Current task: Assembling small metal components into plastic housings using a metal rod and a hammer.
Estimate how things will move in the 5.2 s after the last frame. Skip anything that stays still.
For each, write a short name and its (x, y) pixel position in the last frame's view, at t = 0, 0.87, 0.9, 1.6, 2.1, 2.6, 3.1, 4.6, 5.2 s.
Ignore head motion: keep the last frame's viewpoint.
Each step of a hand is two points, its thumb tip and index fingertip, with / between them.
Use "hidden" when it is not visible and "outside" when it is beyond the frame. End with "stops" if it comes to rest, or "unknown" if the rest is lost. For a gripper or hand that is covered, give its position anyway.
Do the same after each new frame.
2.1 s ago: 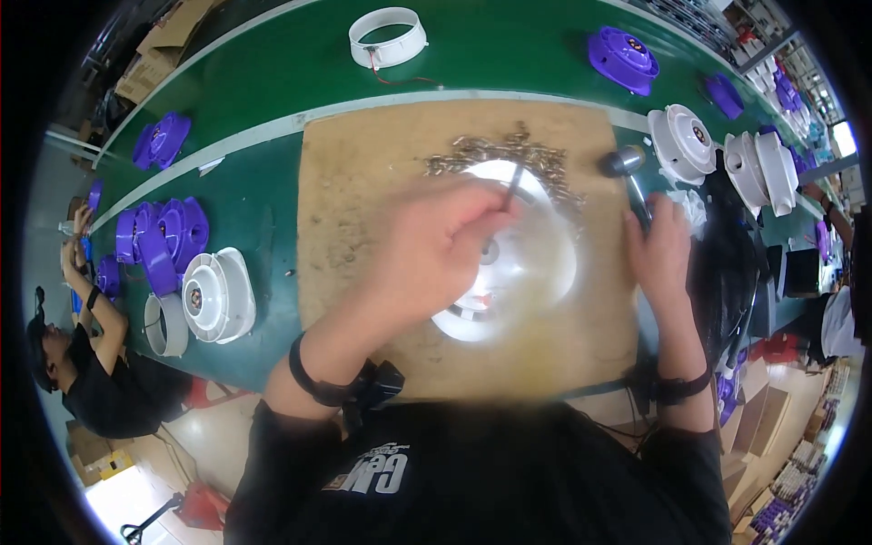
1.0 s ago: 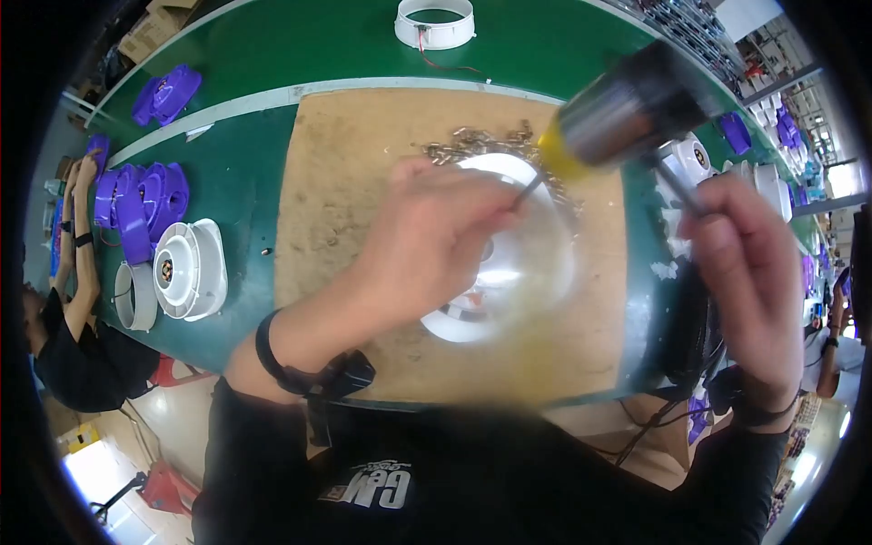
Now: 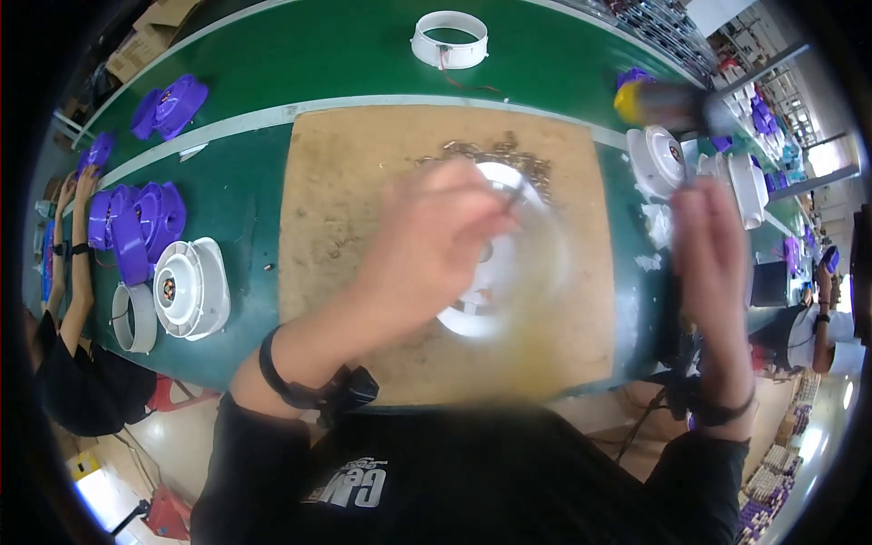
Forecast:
thin metal rod: (515, 196) (359, 132) (361, 133) (380, 130) (360, 137) (362, 139) (361, 138) hidden (368, 292)
hammer with yellow face: (688, 143) (612, 163) (612, 163) (611, 177) (611, 182) (613, 180) (611, 177) (610, 178) (626, 194)
white plastic housing: (490, 251) (492, 226) (499, 215) (432, 39) stops
purple plastic housing: (180, 105) (180, 105) (180, 105) (180, 105) (180, 105) (180, 105) (180, 105) (273, 61) (479, 256)
left hand: (486, 226)/(493, 227) (338, 118)/(345, 119) (338, 119)/(346, 120) (362, 118)/(364, 125) (332, 119)/(350, 123) (329, 120)/(345, 121) (329, 110)/(349, 117) (271, 80)/(253, 74) (415, 222)/(419, 211)
right hand: (688, 194)/(677, 204) (554, 255)/(543, 232) (564, 227)/(557, 208) (466, 47)/(460, 45) (621, 152)/(612, 156) (621, 179)/(615, 182) (622, 173)/(615, 173) (611, 175)/(605, 175) (544, 229)/(555, 253)

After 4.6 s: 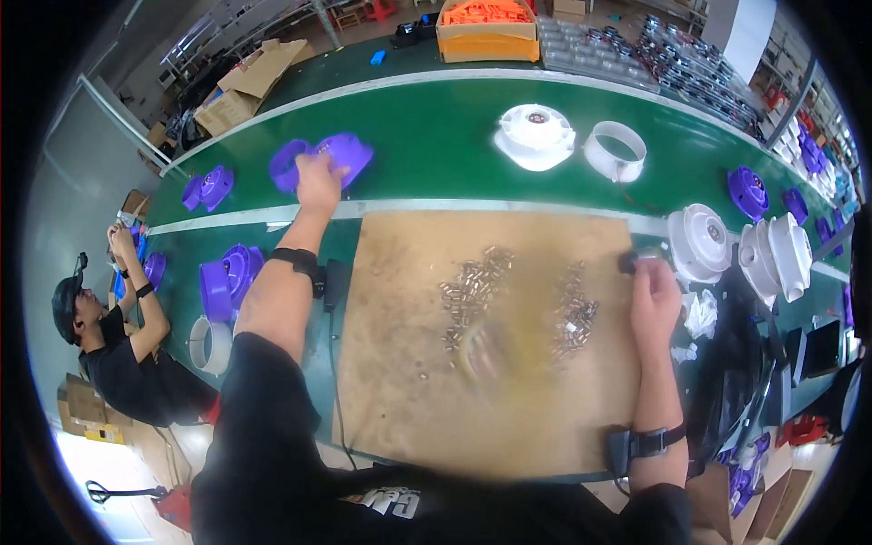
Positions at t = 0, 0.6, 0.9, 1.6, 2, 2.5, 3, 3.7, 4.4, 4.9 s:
thin metal rod: hidden (407, 372) (367, 277) (508, 295) (531, 303) (540, 303) (472, 280) (386, 252) (404, 271) (408, 273)
hammer with yellow face: (643, 270) (639, 292) (639, 292) (639, 272) (654, 278) (699, 222) (639, 302) (613, 264) stops
purple plastic housing: (345, 158) (495, 351) (500, 348) (505, 345) (505, 345) (505, 345) (505, 345) (505, 345) (596, 228) (557, 156)
left hand: (344, 175)/(328, 167) (449, 319)/(458, 309) (373, 248)/(401, 255) (525, 306)/(537, 320) (536, 313)/(547, 319) (536, 316)/(543, 320) (530, 335)/(529, 338) (338, 213)/(368, 205) (372, 240)/(389, 236) (378, 242)/(398, 241)
right hand: (644, 267)/(640, 267) (557, 330)/(572, 351) (554, 325)/(562, 349) (627, 276)/(632, 302) (656, 299)/(669, 295) (669, 305)/(673, 296) (644, 341)/(639, 385) (608, 306)/(606, 269) (652, 230)/(628, 221) (586, 159)/(572, 154)

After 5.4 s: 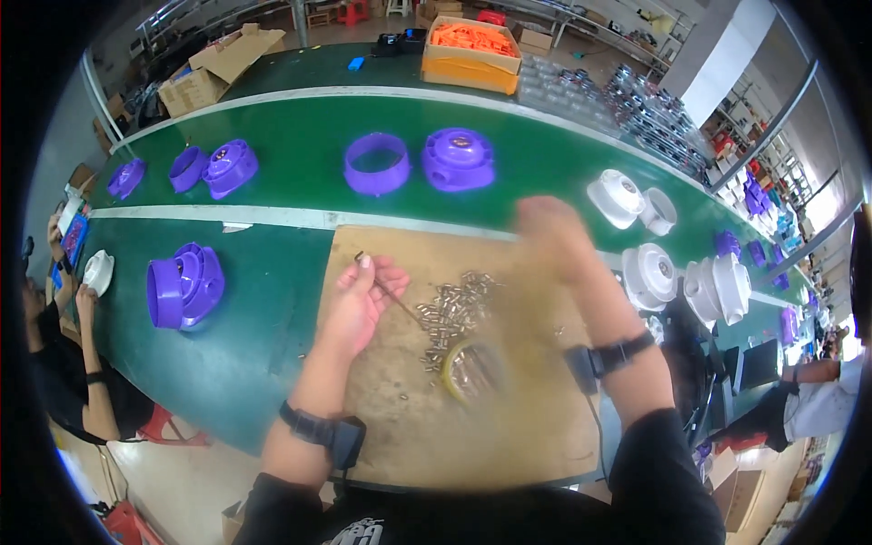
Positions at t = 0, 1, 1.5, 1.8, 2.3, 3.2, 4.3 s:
thin metal rod: (391, 294) (342, 278) (342, 287) (346, 288) (346, 291) (349, 292) hidden
left hand: (367, 257)/(386, 261) (320, 252)/(338, 250) (317, 252)/(333, 249) (319, 253)/(338, 249) (320, 252)/(339, 249) (323, 252)/(342, 249) (322, 187)/(319, 190)
right hand: (526, 211)/(520, 204) (589, 291)/(590, 293) (588, 290)/(590, 292) stops

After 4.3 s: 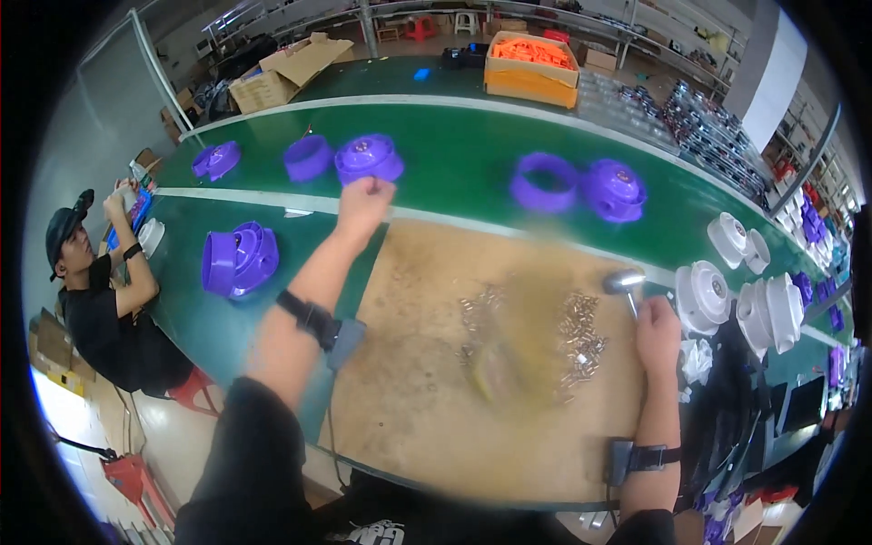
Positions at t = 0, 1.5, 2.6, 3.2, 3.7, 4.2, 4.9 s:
thin metal rod: hidden (407, 388) (561, 321) hidden hidden hidden (440, 290)
hammer with yellow face: (631, 300) (627, 297) (633, 298) (740, 257) (731, 248) (627, 301) (630, 308)
purple plastic housing: (368, 161) (508, 360) (525, 368) (525, 368) (525, 368) (525, 368) (510, 251)
left hand: (384, 185)/(382, 188) (449, 335)/(464, 343) (557, 331)/(556, 344) (553, 335)/(547, 340) (545, 336)/(544, 345) (474, 409)/(493, 375) (479, 240)/(490, 228)
right hand: (644, 304)/(644, 308) (647, 306)/(647, 306) (643, 305)/(646, 309) (742, 279)/(709, 282) (727, 271)/(698, 291) (629, 311)/(636, 312) (627, 311)/(636, 312)

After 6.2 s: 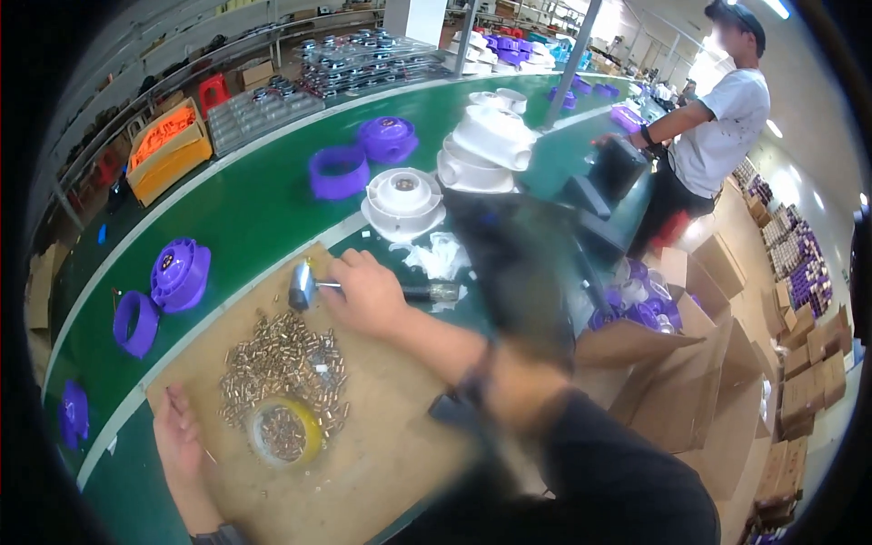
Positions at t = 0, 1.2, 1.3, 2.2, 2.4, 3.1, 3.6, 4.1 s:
thin metal rod: (189, 428) (146, 530) (143, 541) outside outside (152, 431) (159, 432) (150, 434)

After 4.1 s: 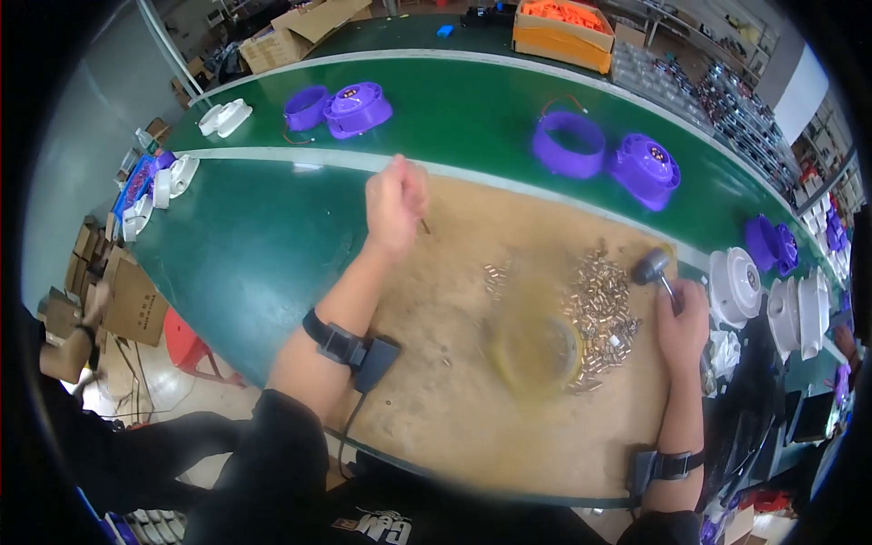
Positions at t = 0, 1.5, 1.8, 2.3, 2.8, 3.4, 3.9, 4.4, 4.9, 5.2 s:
thin metal rod: (420, 214) (349, 177) (341, 181) hidden hidden hidden (245, 310) (213, 250) (222, 227) (231, 205)
hammer with yellow face: (664, 282) (637, 281) (624, 277) (600, 274) (576, 273) (562, 272) (550, 259) (535, 258) stops
purple plastic housing with white insert: (357, 109) (357, 109) (357, 109) (357, 109) (351, 109) (336, 105) (321, 257) (303, 302) stops
left hand: (395, 156)/(400, 200) (298, 136)/(321, 153) (294, 151)/(309, 156) (331, 111)/(330, 118) (351, 133)/(339, 115) (317, 153)/(307, 146) (271, 239)/(291, 246) (225, 188)/(232, 216) (177, 190)/(178, 265) (221, 196)/(224, 256)
right hand: (668, 292)/(673, 291) (640, 290)/(648, 290) (625, 287)/(633, 287) (604, 288)/(612, 287) (579, 285)/(590, 285) (563, 285)/(574, 284) (548, 274)/(561, 275) (538, 273)/(551, 273) stops

